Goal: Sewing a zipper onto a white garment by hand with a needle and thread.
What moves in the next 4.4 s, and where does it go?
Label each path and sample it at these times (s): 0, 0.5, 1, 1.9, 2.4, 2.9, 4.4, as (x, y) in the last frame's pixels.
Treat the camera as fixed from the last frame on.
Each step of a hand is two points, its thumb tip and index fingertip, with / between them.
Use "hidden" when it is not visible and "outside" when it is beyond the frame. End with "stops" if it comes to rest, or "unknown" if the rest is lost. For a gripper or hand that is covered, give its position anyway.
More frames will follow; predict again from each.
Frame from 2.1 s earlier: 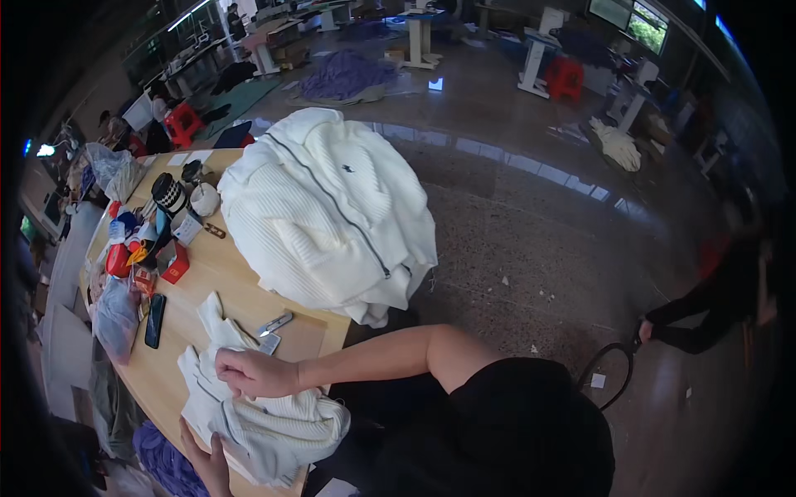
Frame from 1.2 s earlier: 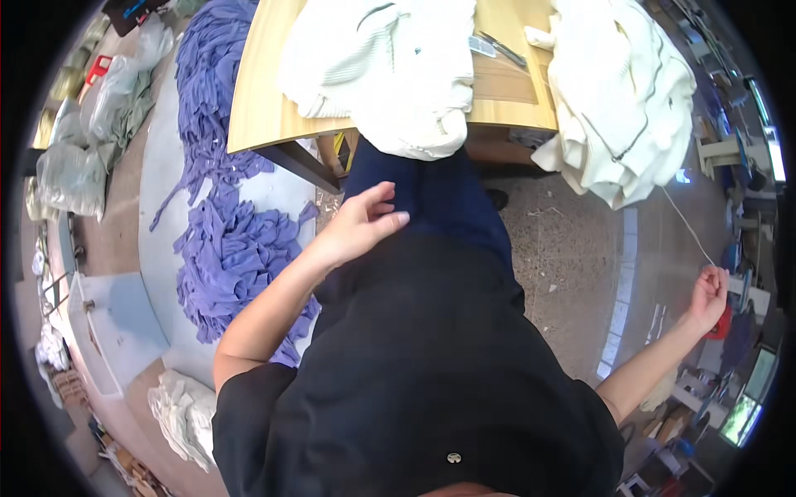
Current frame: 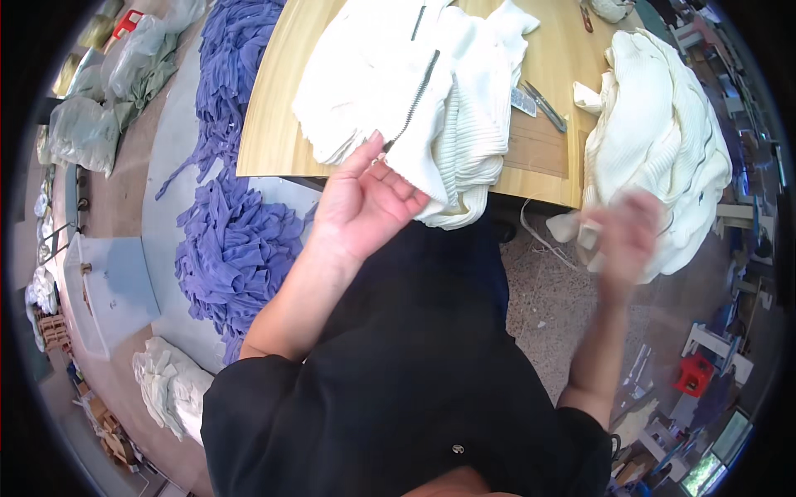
white knit garment with zipper: (417, 106) (410, 112) (393, 175) (387, 166) (391, 172) (387, 182) (389, 172)
sewing needle with white thread: hidden hidden hidden (393, 209) (419, 213) (412, 219) (409, 209)
left hand: (380, 137)/(407, 138) (344, 185)/(393, 155) (318, 191)/(337, 178) (388, 237)/(368, 180) (388, 201)/(389, 175) (389, 211)/(390, 171) (392, 201)/(403, 191)
right hand: (601, 219)/(603, 200) (403, 226)/(402, 213) (370, 302)/(370, 295) (402, 216)/(404, 215) (440, 215)/(431, 211) (443, 224)/(425, 213) (435, 241)/(425, 221)

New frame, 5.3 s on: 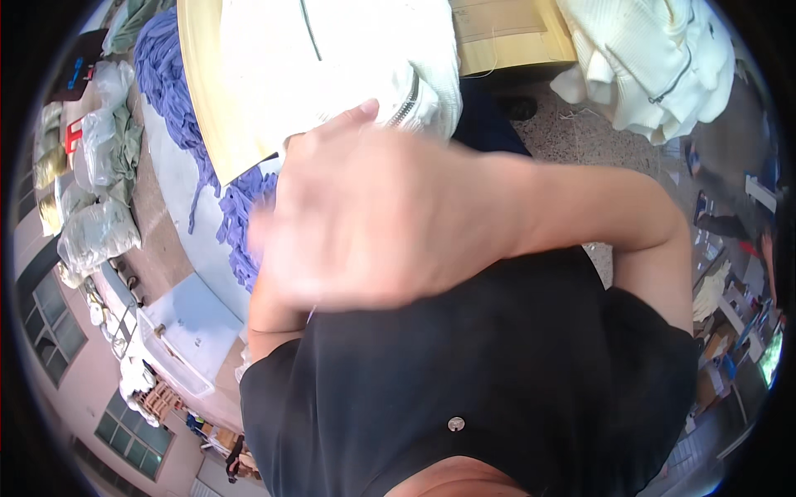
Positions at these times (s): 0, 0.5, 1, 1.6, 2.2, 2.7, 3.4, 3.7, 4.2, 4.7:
white knit garment with zipper: (348, 62) (337, 89) (333, 104) (324, 119) (330, 119) (336, 124) stops
sewing needle with white thread: hidden hidden hidden (363, 112) (389, 133) (372, 150) (369, 147) (369, 149) (389, 156) (384, 155)
left hand: (366, 110)/(362, 103) (362, 107)/(359, 86) (333, 136)/(326, 105) (314, 164)/(320, 130) (303, 165)/(323, 129) (299, 170)/(322, 137) (361, 176)/(321, 131) (366, 169)/(326, 126) (355, 156)/(327, 114) (350, 153)/(341, 123)

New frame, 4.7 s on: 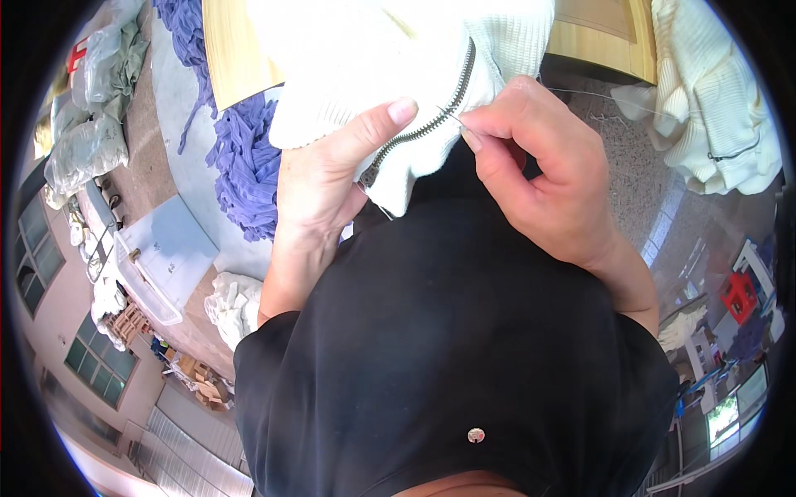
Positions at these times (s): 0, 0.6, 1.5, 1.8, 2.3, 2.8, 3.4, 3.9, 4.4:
white knit garment with zipper: (392, 62) (396, 58) (396, 50) (398, 47) (395, 53) (394, 58) (395, 61) (393, 58) (394, 55)
sewing needle with white thread: (451, 117) (453, 111) hidden hidden (516, 99) (501, 85) (455, 113) stops
left hand: (411, 103)/(401, 61) (414, 98)/(410, 58) (433, 98)/(412, 58) (441, 105)/(425, 57) (408, 104)/(415, 61) (411, 105)/(414, 62) (419, 115)/(410, 60) (420, 118)/(416, 60) (417, 124)/(416, 64)

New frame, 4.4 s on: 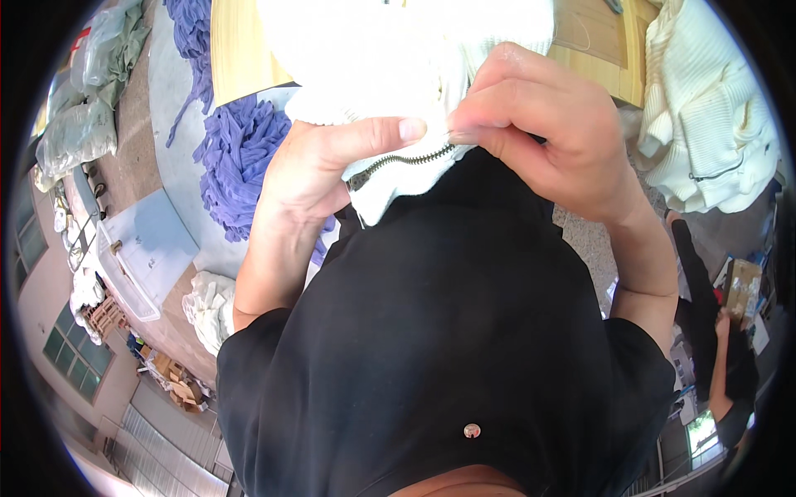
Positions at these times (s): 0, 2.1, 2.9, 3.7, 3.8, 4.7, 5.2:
white knit garment with zipper: (398, 68) (406, 61) (408, 41) (398, 72) (398, 74) (397, 61) (395, 64)
sewing needle with white thread: (450, 132) hidden (486, 85) hidden hidden hidden hidden
left hand: (415, 137)/(416, 78) (429, 124)/(411, 83) (413, 126)/(376, 70) (382, 150)/(365, 99) (384, 152)/(366, 102) (386, 122)/(364, 84) (379, 127)/(353, 83)
right hand: (473, 125)/(464, 121) (700, 143)/(679, 122) (486, 116)/(469, 81) (448, 158)/(435, 121) (447, 164)/(432, 127) (475, 119)/(447, 74) (474, 130)/(455, 118)

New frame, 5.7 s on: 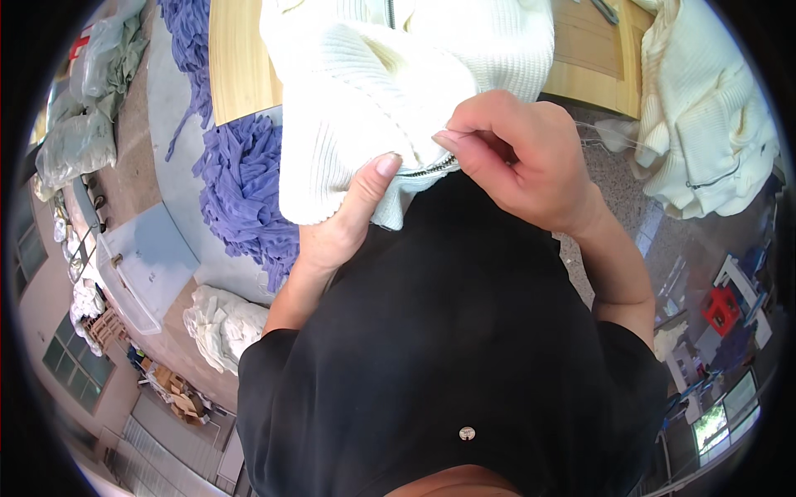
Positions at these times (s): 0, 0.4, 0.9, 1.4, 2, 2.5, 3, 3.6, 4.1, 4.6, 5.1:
white knit garment with zipper: (398, 87) (398, 87) (394, 87) (397, 60) (403, 81) (394, 95) (395, 95) (396, 95) (389, 94) (389, 90) (396, 84)
sewing needle with white thread: (455, 134) (463, 123) (417, 123) (460, 21) hidden hidden hidden hidden hidden hidden hidden
metal thread snips: (604, 10) (604, 10) (604, 10) (604, 10) outside (468, 142) (439, 144) (428, 145) (471, 103) (453, 84) (458, 88)
left hand: (391, 155)/(359, 108) (408, 159)/(374, 109) (398, 165)/(351, 101) (357, 154)/(320, 111) (375, 150)/(352, 104) (374, 157)/(350, 103) unknown
right hand: (449, 143)/(462, 136) (452, 140)/(463, 129) (442, 133)/(441, 117) (491, 19)/(494, 10) outside (518, 155)/(483, 119) (492, 148)/(458, 121) (480, 156)/(442, 125) (459, 118)/(442, 77) (433, 104)/(443, 95) (439, 107)/(444, 97)

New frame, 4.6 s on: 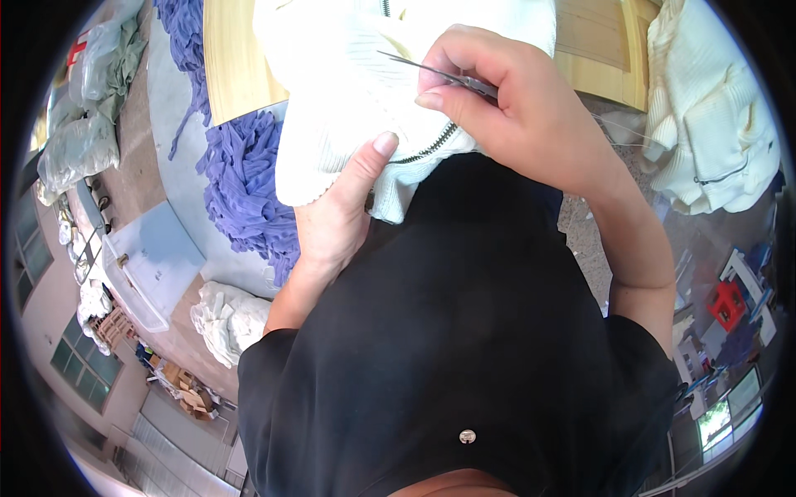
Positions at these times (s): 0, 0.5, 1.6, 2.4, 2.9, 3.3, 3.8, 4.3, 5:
metal thread snips: (450, 77) (457, 82) outside (605, 7) stops
left hand: (390, 139)/(359, 91) (392, 141)/(356, 88) (376, 135)/(355, 94) (398, 170)/(379, 133) (391, 162)/(367, 130) (384, 146)/(355, 102) (382, 163)/(358, 112) (381, 160)/(358, 109) (378, 151)/(356, 112)
right hand: (431, 98)/(441, 89) (437, 102)/(442, 91) (608, 4)/outside (482, 115)/(448, 104) (463, 111)/(470, 106) (463, 98)/(475, 95) (490, 136)/(476, 138) (468, 140)/(467, 127) (453, 161)/(445, 157)

